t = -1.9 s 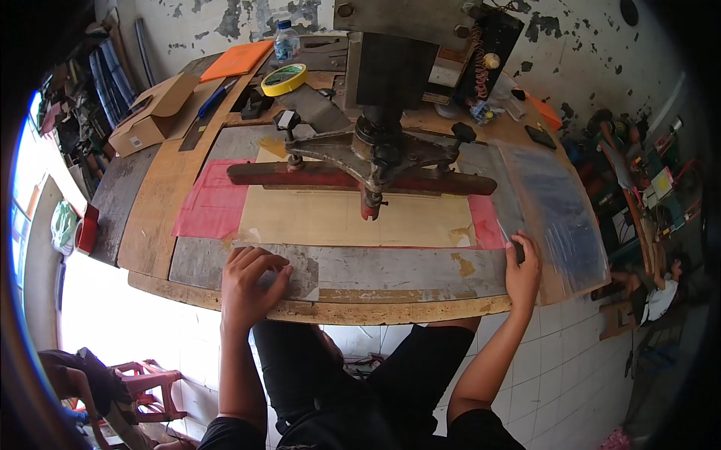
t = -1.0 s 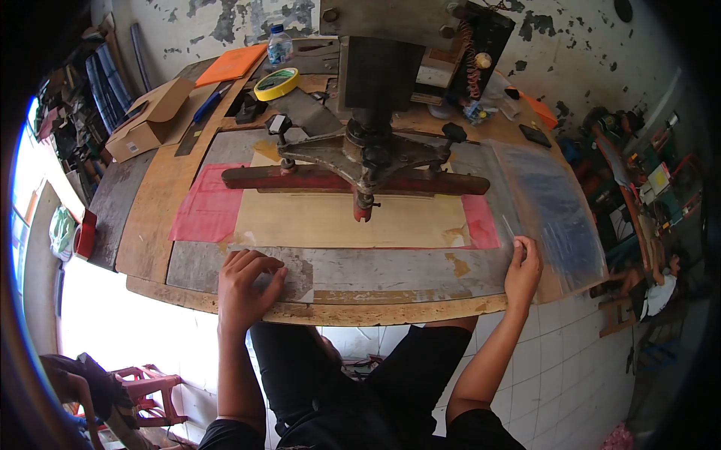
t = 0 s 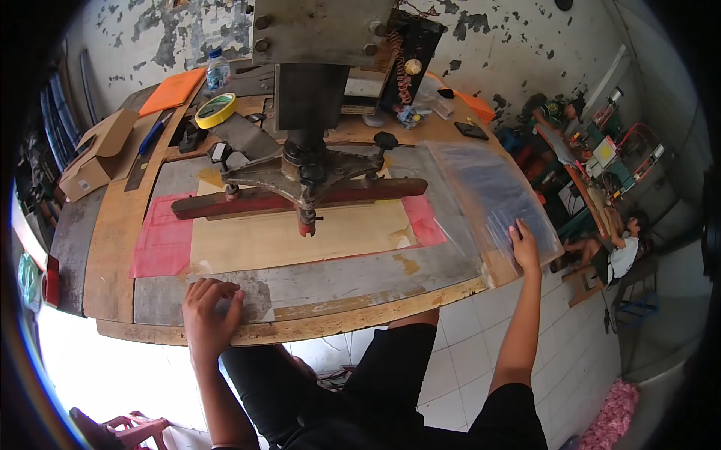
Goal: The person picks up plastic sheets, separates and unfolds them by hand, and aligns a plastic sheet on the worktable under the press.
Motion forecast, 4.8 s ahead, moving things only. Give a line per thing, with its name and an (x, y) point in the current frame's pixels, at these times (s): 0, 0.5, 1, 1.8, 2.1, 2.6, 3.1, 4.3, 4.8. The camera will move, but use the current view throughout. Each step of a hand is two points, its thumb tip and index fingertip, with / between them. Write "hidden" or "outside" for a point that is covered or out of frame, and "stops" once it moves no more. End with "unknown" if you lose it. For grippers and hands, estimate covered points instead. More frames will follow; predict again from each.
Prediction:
clear plastic sheet: (493, 202) (495, 207) (496, 208) (499, 208) (499, 209) (508, 216) (463, 318) (335, 390) (336, 355)
left hand: (238, 294)/(234, 293) (237, 294)/(234, 293) (236, 294)/(233, 292) (237, 296)/(233, 295) (236, 296)/(233, 295) (236, 296)/(233, 297) (302, 348)/(288, 315) (321, 344)/(333, 318) (299, 327)/(312, 312)
right hand: (509, 228)/(519, 219) (508, 228)/(519, 222) (507, 226)/(518, 221) (508, 229)/(514, 222) (513, 230)/(514, 229) (542, 191)/(540, 191) (474, 276)/(472, 253) (345, 357)/(354, 345) outside/(301, 436)

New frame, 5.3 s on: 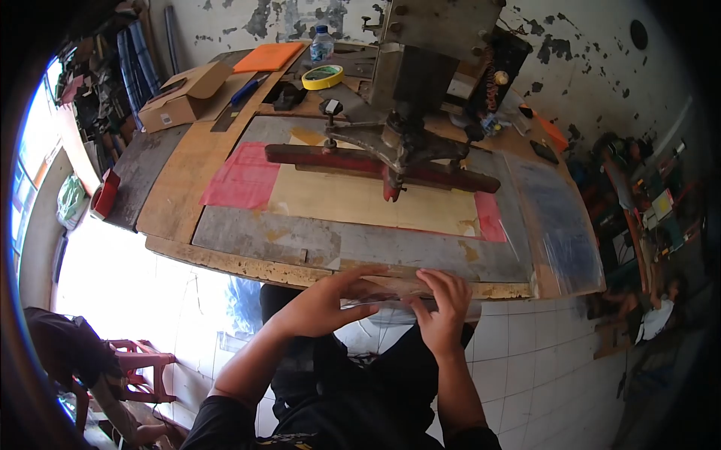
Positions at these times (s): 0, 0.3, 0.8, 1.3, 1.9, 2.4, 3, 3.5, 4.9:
clear plastic sheet: (394, 295) (400, 304) (402, 304) (444, 309) (413, 326) (461, 331) (468, 348) (441, 342) (381, 333)
left hand: (376, 309)/(384, 270) (373, 307)/(380, 278) (368, 310)/(390, 271) (315, 276)/(305, 273) (382, 298)/(373, 287) (344, 352)/(339, 341) (388, 362)/(400, 344) (364, 322)/(350, 327) (339, 278)/(352, 310)
right hand: (403, 299)/(422, 270) (430, 280)/(449, 266) (406, 310)/(416, 283) (604, 304)/(603, 297) (480, 355)/(517, 306) (546, 326)/(549, 320) (553, 317)/(558, 312) (570, 323)/(575, 317) (509, 358)/(525, 334)

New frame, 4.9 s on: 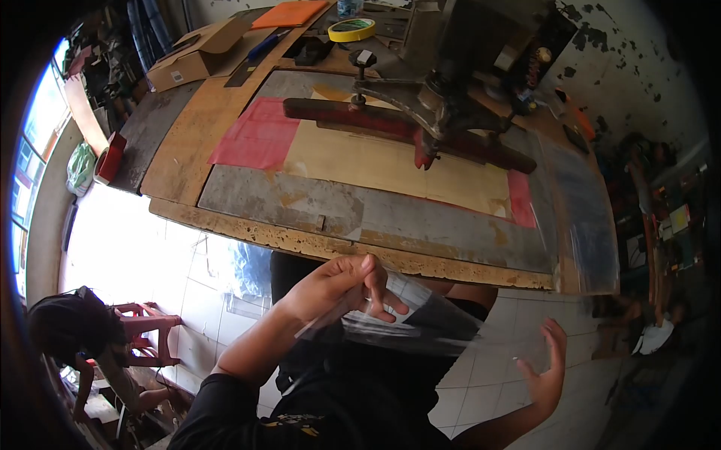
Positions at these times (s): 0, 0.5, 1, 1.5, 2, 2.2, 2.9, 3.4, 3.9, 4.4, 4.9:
clear plastic sheet: (406, 321) (393, 343) (434, 322) (417, 343) (426, 342) (429, 338) (440, 327) (428, 264) (418, 253) stops
left hand: (363, 253)/(375, 291) (388, 276)/(408, 298) (423, 318)/(435, 318) (423, 322)/(432, 310) (426, 320)/(435, 306) (424, 326)/(431, 293) (359, 302)/(349, 286) (359, 214)/(356, 197) (357, 207)/(353, 179) (352, 208)/(349, 184) (356, 218)/(354, 181)
right hand: (526, 353)/(546, 330) (465, 336)/(467, 326) (502, 346)/(503, 303) (428, 325)/(441, 300) (436, 315)/(447, 298) (441, 311)/(448, 300) (523, 304)/(524, 301) (518, 241)/(515, 239) (503, 226)/(500, 227) stops

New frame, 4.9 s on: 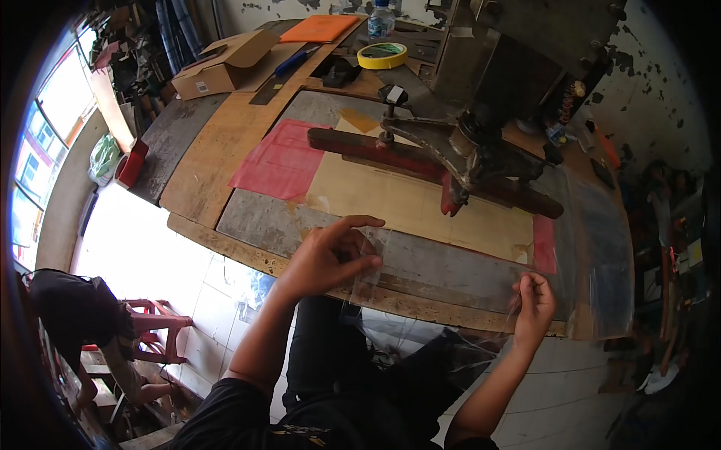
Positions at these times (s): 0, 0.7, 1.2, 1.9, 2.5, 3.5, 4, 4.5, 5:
left hand: (376, 264)/(377, 225) (374, 251)/(374, 227) (375, 246)/(374, 228) (374, 244)/(375, 227) (374, 244)/(375, 227) (377, 252)/(375, 214) (373, 248)/(374, 223) (371, 246)/(373, 220) (368, 240)/(367, 216)

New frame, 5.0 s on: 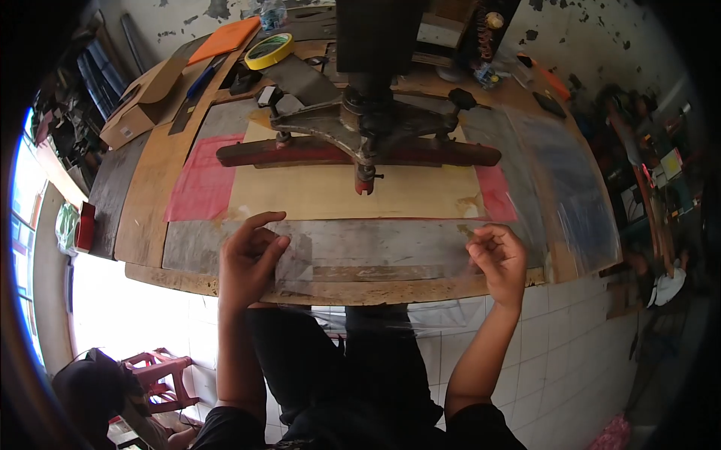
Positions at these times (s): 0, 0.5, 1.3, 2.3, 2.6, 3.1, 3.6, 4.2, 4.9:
right hand: (471, 247)/(476, 230) (466, 251)/(468, 239) (446, 268)/(458, 264) (463, 253)/(461, 259) (460, 254)/(462, 256) (459, 253)/(465, 253) (460, 251)/(467, 248) (464, 250)/(477, 233) (477, 243)/(484, 232)

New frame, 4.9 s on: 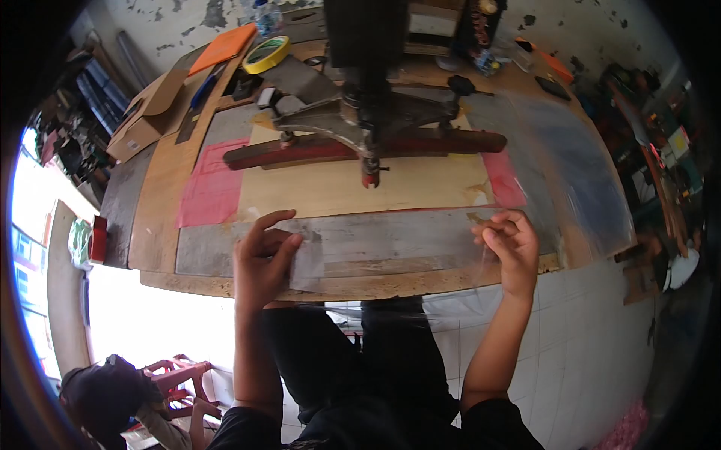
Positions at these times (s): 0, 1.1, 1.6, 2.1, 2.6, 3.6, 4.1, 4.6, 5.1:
clear plastic sheet: (389, 270) (385, 273) (385, 273) (385, 274) (386, 273) (380, 274) (373, 282) (372, 284) (390, 283)
left hand: (297, 236)/(288, 214) (299, 240)/(299, 224) (296, 238)/(297, 225) (294, 234)/(294, 222) (293, 232)/(294, 221) (288, 231)/(288, 218) (285, 230)/(286, 217) (283, 231)/(284, 215) (269, 247)/(269, 217)
right hand: (487, 230)/(493, 219) (484, 232)/(491, 222) (484, 232)/(494, 219) (486, 233)/(496, 218) (486, 230)/(494, 220) (477, 244)/(474, 228) (461, 254)/(466, 250) (462, 258)/(466, 256) (525, 244)/(521, 247)

